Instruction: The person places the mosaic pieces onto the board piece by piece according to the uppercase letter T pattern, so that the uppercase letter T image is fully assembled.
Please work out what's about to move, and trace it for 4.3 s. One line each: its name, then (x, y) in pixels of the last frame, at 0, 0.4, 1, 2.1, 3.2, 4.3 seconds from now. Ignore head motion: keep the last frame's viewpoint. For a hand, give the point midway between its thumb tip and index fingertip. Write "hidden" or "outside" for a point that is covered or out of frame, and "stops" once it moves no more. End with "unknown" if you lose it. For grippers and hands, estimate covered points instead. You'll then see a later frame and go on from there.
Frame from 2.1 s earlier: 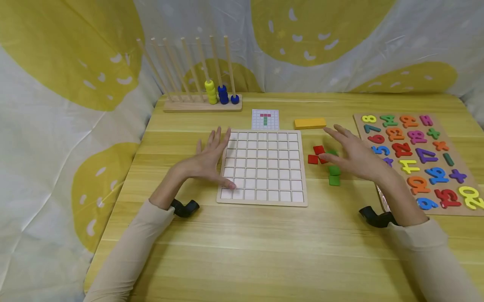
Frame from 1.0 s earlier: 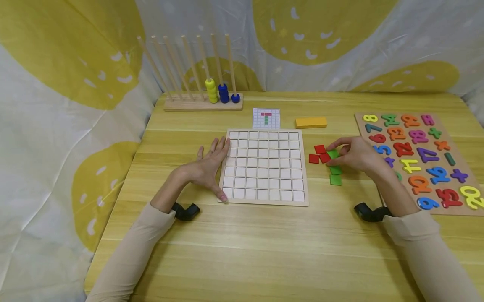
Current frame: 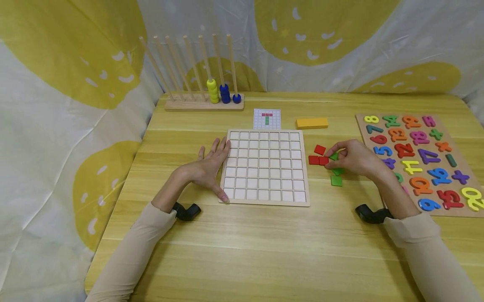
red square tile: (324, 160) (317, 153) (283, 143) (275, 144) stops
right hand: (322, 162) (314, 156) (281, 145) (273, 145) (288, 142) (309, 161)

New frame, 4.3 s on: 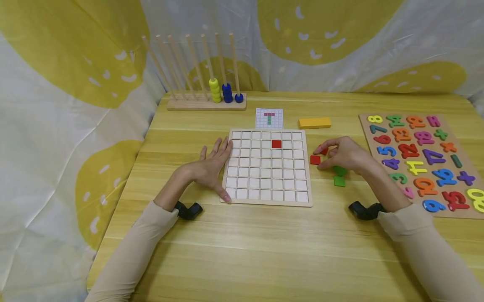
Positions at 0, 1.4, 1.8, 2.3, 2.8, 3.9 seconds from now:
red square tile: (315, 159) (305, 145) (283, 141) (269, 142) stops
right hand: (311, 161) (302, 147) (280, 144) (265, 144) stops

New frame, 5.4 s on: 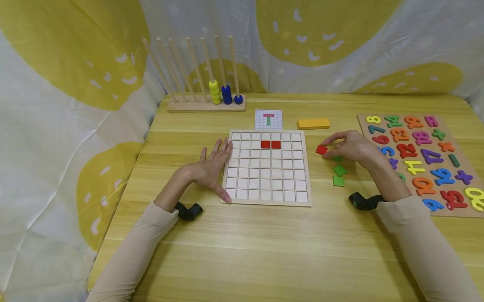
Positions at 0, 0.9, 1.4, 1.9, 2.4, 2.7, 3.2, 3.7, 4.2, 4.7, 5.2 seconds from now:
red square tile: (321, 149) (319, 150) (294, 139) (264, 143) (256, 144) stops
right hand: (318, 151) (317, 151) (292, 141) (262, 144) (254, 145) (253, 146) (252, 145) (252, 146) (257, 145) (313, 143) (332, 155)

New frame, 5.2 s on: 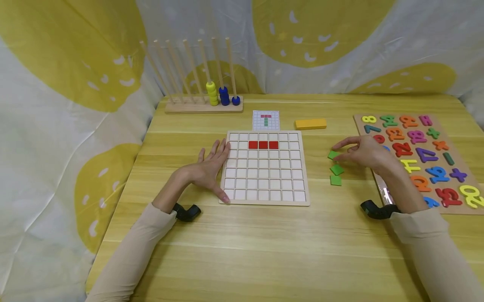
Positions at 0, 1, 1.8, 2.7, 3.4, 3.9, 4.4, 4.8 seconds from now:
green square tile: (333, 154) (331, 154) (327, 151) (273, 149) (264, 152) stops
right hand: (329, 154) (329, 155) (325, 152) (272, 151) (262, 154) (261, 155) (260, 155) (266, 152)

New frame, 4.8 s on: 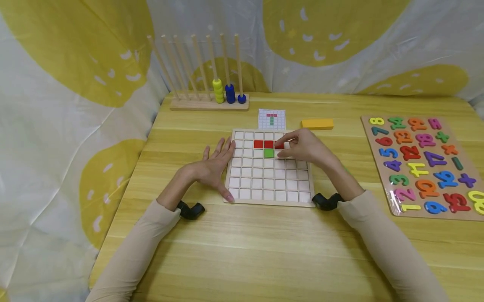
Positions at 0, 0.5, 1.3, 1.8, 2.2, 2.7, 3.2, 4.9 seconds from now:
green square tile: (343, 171) (343, 171) (343, 171) (344, 171) (345, 171) (344, 164) (308, 157) (269, 162)
right hand: (272, 152) (323, 154) (340, 171) (341, 172) (341, 172) (342, 166) (306, 159) (265, 165)

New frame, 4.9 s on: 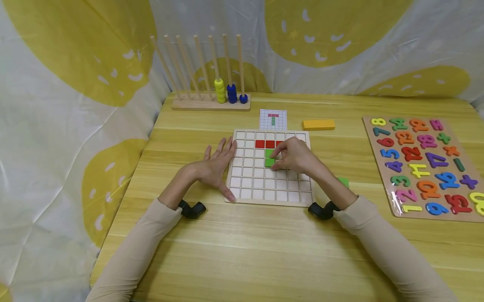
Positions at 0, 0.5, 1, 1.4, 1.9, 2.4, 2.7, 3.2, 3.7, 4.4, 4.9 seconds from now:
green square tile: (344, 181) (344, 181) (344, 181) (344, 181) (344, 181) (344, 181) (344, 183) (342, 179) (299, 170) (271, 172) (270, 172)
right hand: (266, 165) (267, 165) (267, 164) (283, 158) (327, 168) (337, 182) (339, 184) (337, 180) (296, 173) (267, 175) (266, 176)

